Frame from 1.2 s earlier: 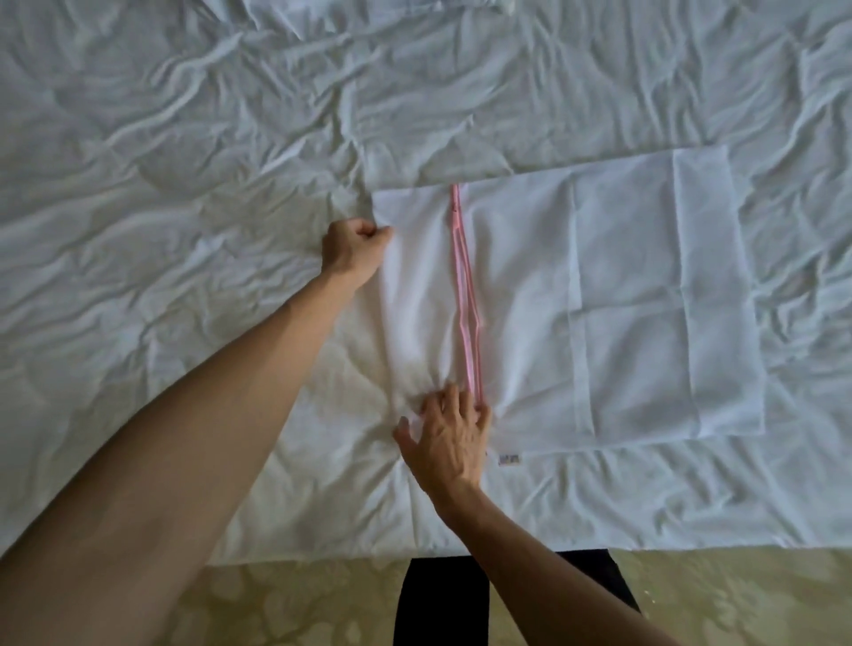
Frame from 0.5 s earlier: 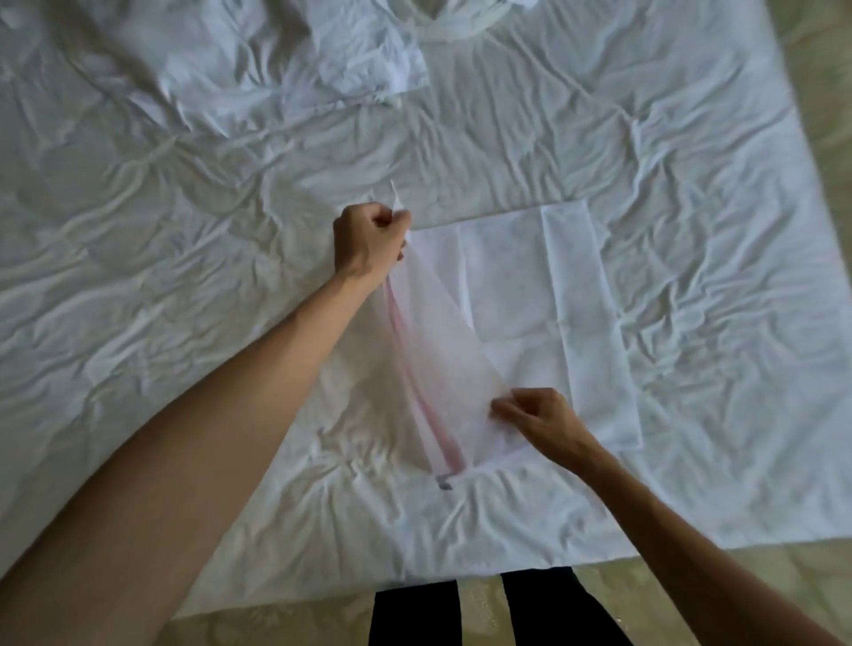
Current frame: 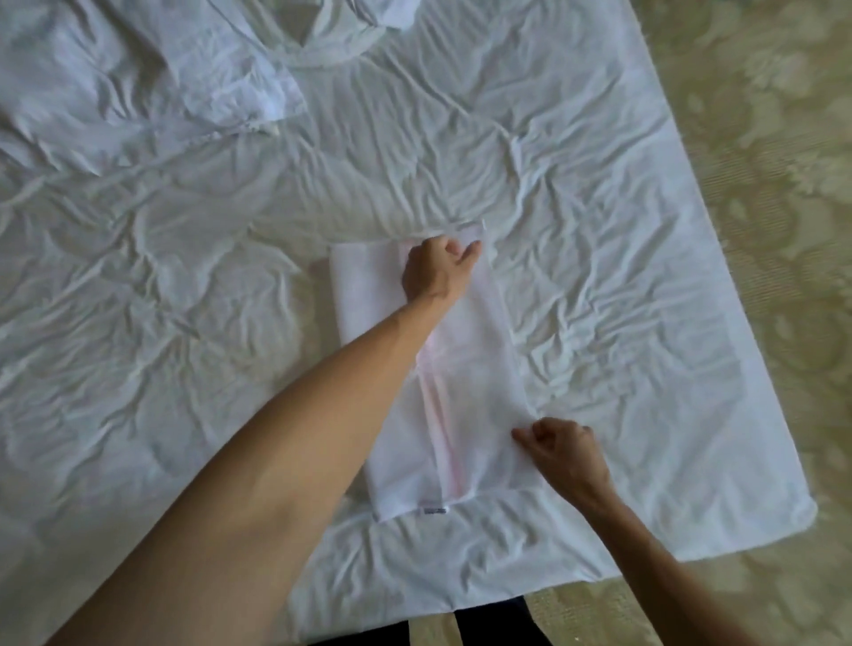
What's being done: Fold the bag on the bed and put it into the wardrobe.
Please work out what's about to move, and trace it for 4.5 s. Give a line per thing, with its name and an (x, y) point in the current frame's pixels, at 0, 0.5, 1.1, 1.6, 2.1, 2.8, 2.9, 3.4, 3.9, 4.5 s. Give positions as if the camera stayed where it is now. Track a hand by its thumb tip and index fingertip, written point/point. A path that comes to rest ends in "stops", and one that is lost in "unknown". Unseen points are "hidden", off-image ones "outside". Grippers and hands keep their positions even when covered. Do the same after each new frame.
white mesh laundry bag with pink zipper: (433, 373) (434, 370) (449, 429) (439, 438) (447, 438) (517, 442) (512, 432) (508, 437) (190, 601) hidden
left hand: (474, 244)/(459, 256) (356, 265)/(348, 272) (373, 478)/(371, 472) (360, 411)/(340, 413) (375, 392)/(354, 416) (540, 395)/(522, 401) (505, 422)/(469, 390) (521, 488)/(499, 480) (85, 638)/outside unknown
right hand: (517, 431)/(533, 451) (442, 239)/(463, 258) (520, 457)/(511, 449) (459, 459)/(482, 443) (384, 479)/(398, 476) (542, 448)/(557, 446) (530, 432)/(560, 404) (485, 406)/(495, 381) (202, 566)/(298, 551) unknown

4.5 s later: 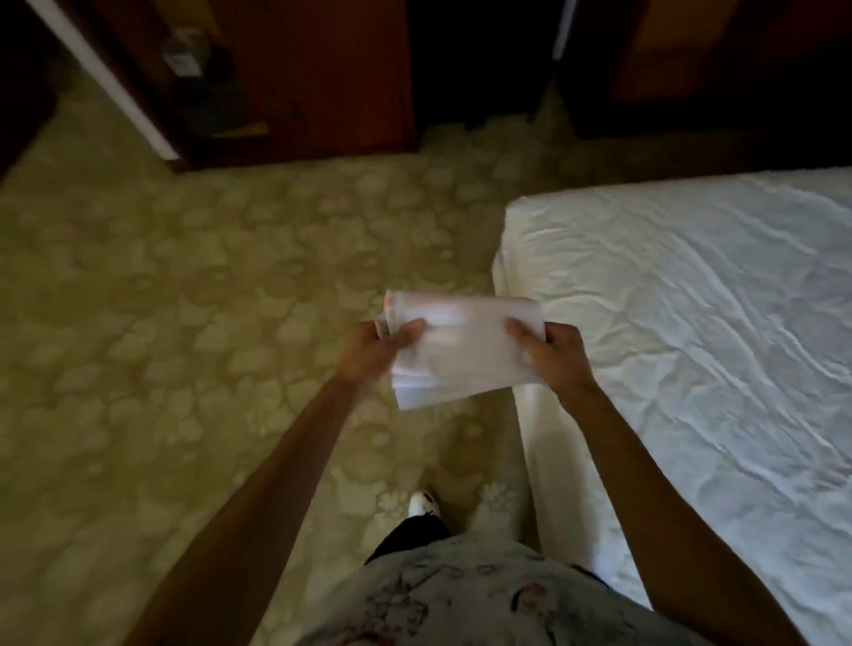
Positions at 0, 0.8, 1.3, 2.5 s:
white mesh laundry bag with pink zipper: (463, 346) (221, 142) (149, 48) outside
left hand: (427, 327)/(418, 336) (181, 137)/(191, 152) (112, 44)/(128, 70) outside
right hand: (504, 324)/(520, 354) (244, 113)/(260, 126) (171, 21)/(184, 34) outside

